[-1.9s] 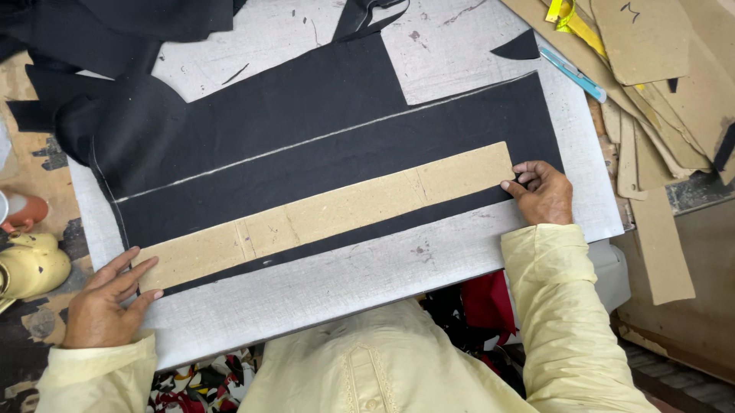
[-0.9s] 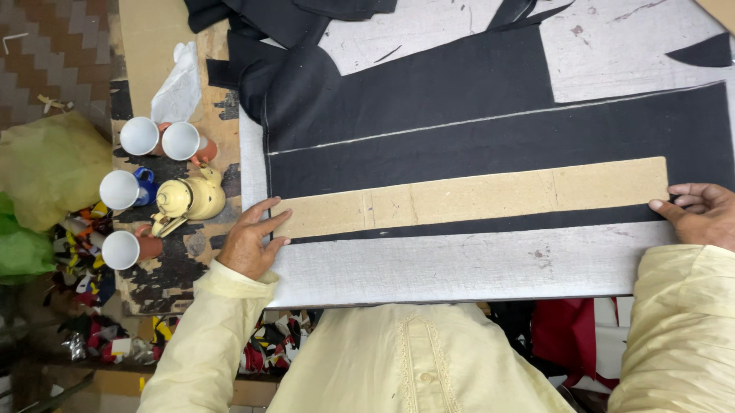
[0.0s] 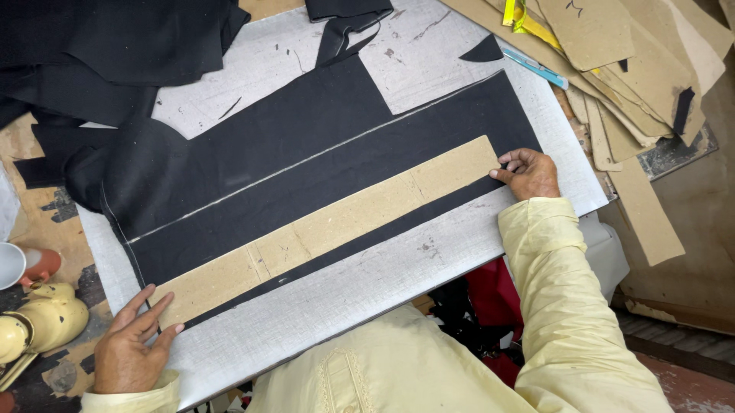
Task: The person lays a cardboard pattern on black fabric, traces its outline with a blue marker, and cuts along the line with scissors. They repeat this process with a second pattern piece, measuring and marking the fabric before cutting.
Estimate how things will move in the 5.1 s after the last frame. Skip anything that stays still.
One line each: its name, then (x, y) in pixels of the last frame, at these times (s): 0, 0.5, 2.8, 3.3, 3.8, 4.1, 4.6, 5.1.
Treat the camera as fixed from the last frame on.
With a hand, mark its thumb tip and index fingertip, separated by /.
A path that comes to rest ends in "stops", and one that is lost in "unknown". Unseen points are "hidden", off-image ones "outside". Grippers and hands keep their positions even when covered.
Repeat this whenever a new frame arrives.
long cardboard pattern strip: (333, 225) (326, 227) (365, 200) stops
yellow measuring tape: (513, 14) (513, 14) (443, 78) (362, 168) (308, 208) (332, 233) (254, 170) (252, 178)
right hand: (490, 174)/(499, 163) (490, 174)/(500, 161) (374, 131)/(361, 127) (365, 228)/(355, 196) (557, 157)/(554, 150) (563, 248)/(554, 243) (549, 259)/(551, 244) (473, 229)/(463, 217)

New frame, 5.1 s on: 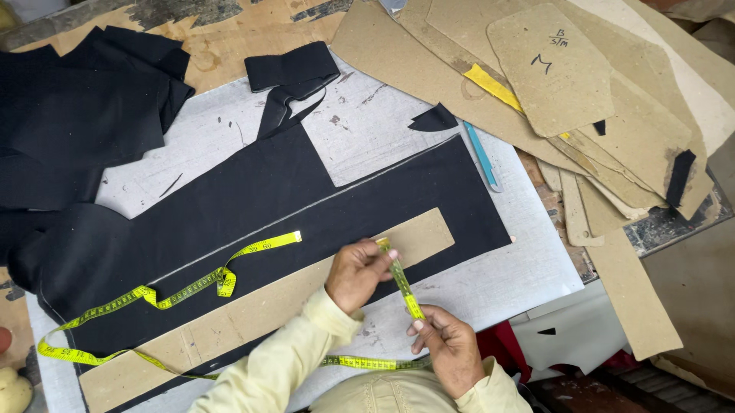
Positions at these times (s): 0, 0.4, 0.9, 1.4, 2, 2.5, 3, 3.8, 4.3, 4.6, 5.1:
yellow measuring tape: (144, 295) (295, 351) (322, 344) (398, 236) (400, 238) (400, 237) (398, 238) (330, 339) outside (296, 410) (204, 389)
left hand: (395, 253)/(398, 256) (386, 207)/(390, 202) (364, 225)/(373, 219) (375, 186)/(375, 181) (376, 182)/(379, 177) (375, 182)/(379, 179) (377, 184)/(378, 179) (386, 209)/(382, 181) outside outside (218, 412)/(207, 382)
right hand: (413, 322)/(405, 305) (435, 276)/(428, 263) (429, 305)/(428, 295) (423, 302)/(423, 293) (426, 302)/(426, 293) (426, 299)/(426, 289) (424, 303)/(424, 292) (431, 297)/(435, 264) (400, 264)/(406, 229) (297, 277)/(296, 229) (196, 384)/(185, 345)

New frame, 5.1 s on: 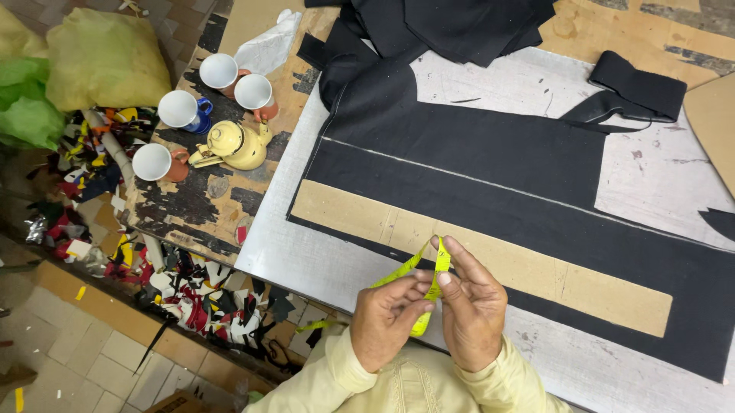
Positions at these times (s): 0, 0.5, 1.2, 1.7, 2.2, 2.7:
yellow measuring tape: (434, 281) (398, 250) (392, 232) stops
left hand: (427, 306)/(431, 277) (383, 315)/(384, 308) (376, 301)/(376, 298) (378, 301)/(375, 295) (377, 297)/(376, 304) (377, 298)/(374, 307)
right hand: (442, 274)/(448, 238) (416, 183)/(411, 177) (409, 166)/(409, 159) (409, 165)/(415, 160) stops

